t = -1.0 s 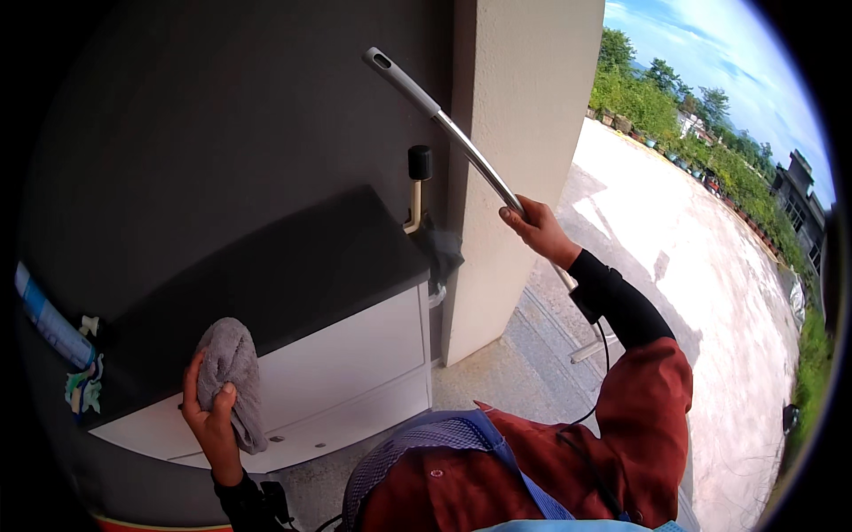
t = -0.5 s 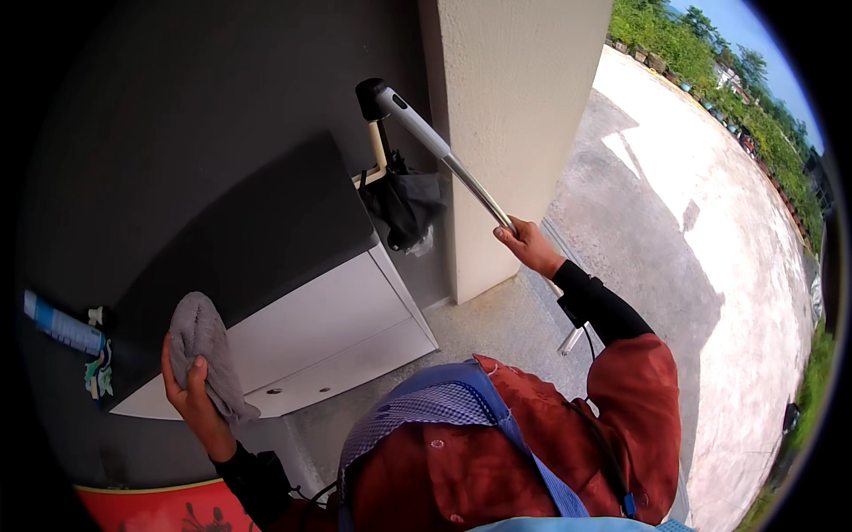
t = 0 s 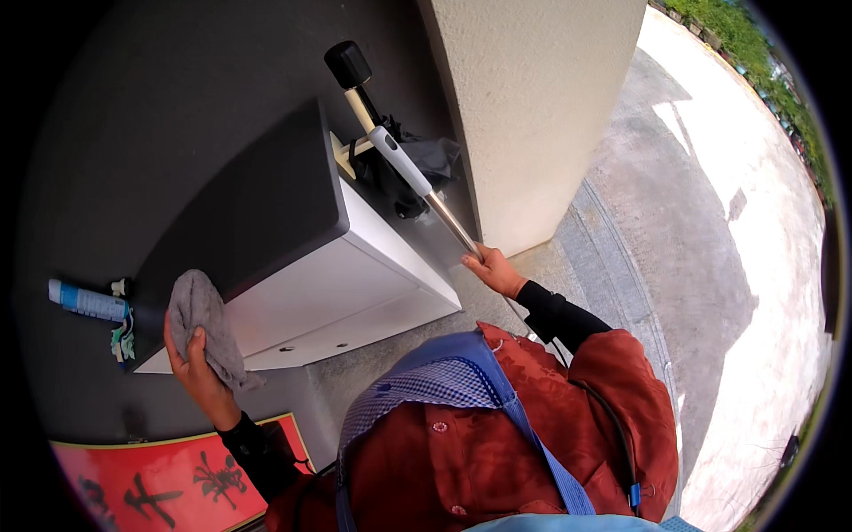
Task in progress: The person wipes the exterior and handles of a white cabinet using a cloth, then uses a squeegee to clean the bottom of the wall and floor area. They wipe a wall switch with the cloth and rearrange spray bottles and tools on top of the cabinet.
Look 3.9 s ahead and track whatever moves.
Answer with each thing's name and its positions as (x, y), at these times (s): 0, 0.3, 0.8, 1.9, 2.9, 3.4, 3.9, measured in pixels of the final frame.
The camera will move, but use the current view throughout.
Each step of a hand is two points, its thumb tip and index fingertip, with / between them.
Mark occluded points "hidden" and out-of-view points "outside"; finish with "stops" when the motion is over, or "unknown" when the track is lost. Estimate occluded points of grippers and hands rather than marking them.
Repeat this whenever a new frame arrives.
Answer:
grey cloth: (204, 326) (205, 325) (202, 329) (199, 335) (231, 305) (233, 307) (242, 313)
long-handled squeegee brush: (463, 237) (439, 249) (448, 243) (462, 209) (664, 102) hidden outside
left hand: (194, 331)/(175, 306) (193, 331)/(172, 308) (192, 332)/(169, 310) (189, 336)/(168, 323) (228, 326)/(204, 288) (229, 334)/(211, 287) (229, 341)/(215, 293)
right hand: (463, 261)/(466, 257) (441, 269)/(446, 264) (448, 250)/(457, 249) (452, 216)/(464, 221) (608, 174)/(614, 174) unknown

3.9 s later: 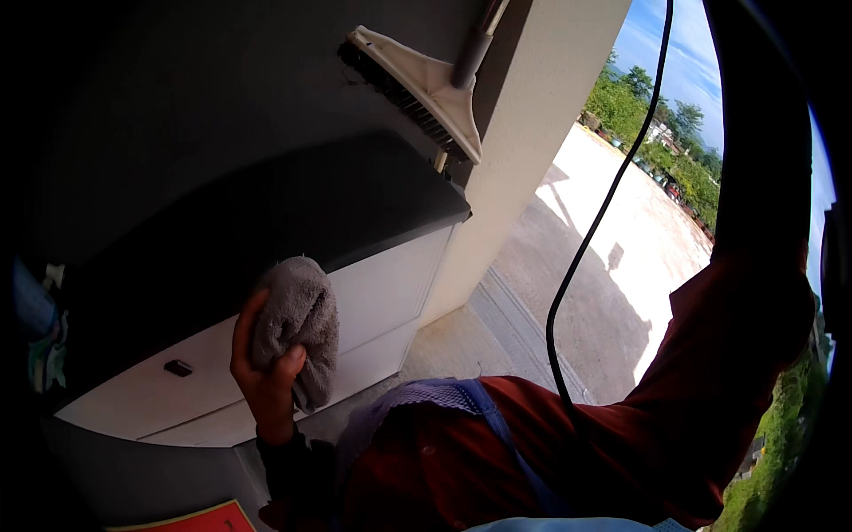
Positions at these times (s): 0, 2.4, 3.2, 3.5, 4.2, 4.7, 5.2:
grey cloth: (300, 323) (294, 319) (274, 300) (289, 296) (298, 311) (293, 320) (363, 326)
long-handled squeegee brush: (465, 69) hidden outside outside (372, 82) stops
left hand: (278, 363)/(245, 301) (265, 332)/(242, 298) (256, 317)/(232, 288) (273, 315)/(247, 283) (274, 320)/(244, 284) (262, 328)/(238, 294) (352, 340)/(303, 311)

